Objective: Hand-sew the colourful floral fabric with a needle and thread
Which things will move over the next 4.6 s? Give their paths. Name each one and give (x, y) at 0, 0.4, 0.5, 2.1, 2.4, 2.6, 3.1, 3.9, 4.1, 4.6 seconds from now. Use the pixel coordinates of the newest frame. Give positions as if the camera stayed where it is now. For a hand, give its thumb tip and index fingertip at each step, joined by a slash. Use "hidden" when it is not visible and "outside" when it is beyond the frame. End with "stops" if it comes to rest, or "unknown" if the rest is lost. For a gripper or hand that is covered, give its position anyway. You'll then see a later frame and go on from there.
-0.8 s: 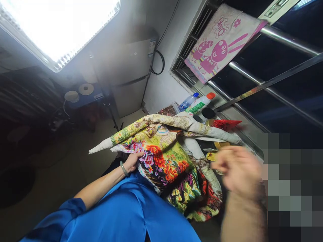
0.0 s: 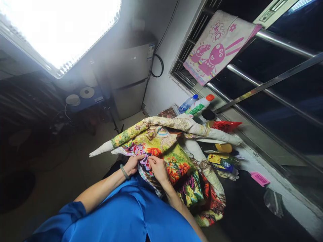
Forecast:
sewing needle with thread: (147, 157) (146, 158) (146, 158) hidden (226, 144) (155, 155) (148, 158) (147, 157) (147, 157) (149, 151)

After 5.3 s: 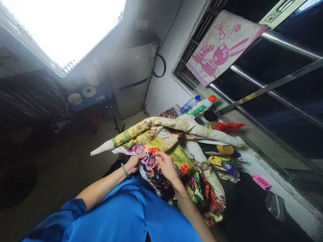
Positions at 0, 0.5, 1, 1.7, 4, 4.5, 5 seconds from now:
sewing needle with thread: (153, 155) (148, 157) (147, 157) (147, 158) hidden (147, 157) (147, 156)
right hand: (154, 154)/(152, 156) (149, 158)/(147, 163) (147, 157)/(146, 160) (146, 157)/(147, 160) unknown

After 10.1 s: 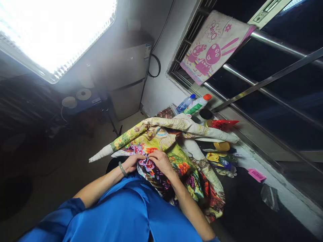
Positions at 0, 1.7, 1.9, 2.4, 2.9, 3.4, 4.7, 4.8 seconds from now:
sewing needle with thread: (148, 156) (156, 153) (148, 158) (147, 158) (146, 158) (147, 158) (178, 148) (181, 146)
right hand: (149, 156)/(145, 158) (160, 148)/(159, 152) (149, 160)/(144, 161) stops

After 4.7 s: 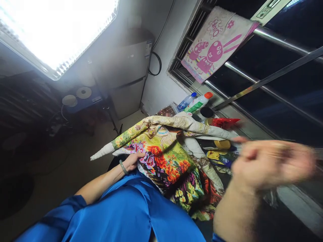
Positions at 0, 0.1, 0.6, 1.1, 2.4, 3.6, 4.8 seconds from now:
sewing needle with thread: (178, 145) (182, 144) (148, 156) (148, 155) (148, 155) (206, 148) (147, 156)

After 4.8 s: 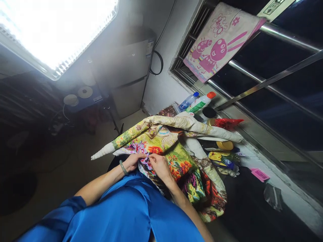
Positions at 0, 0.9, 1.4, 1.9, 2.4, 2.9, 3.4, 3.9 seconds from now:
sewing needle with thread: (148, 156) (148, 156) (149, 154) (157, 153) (167, 152) (149, 156) stops

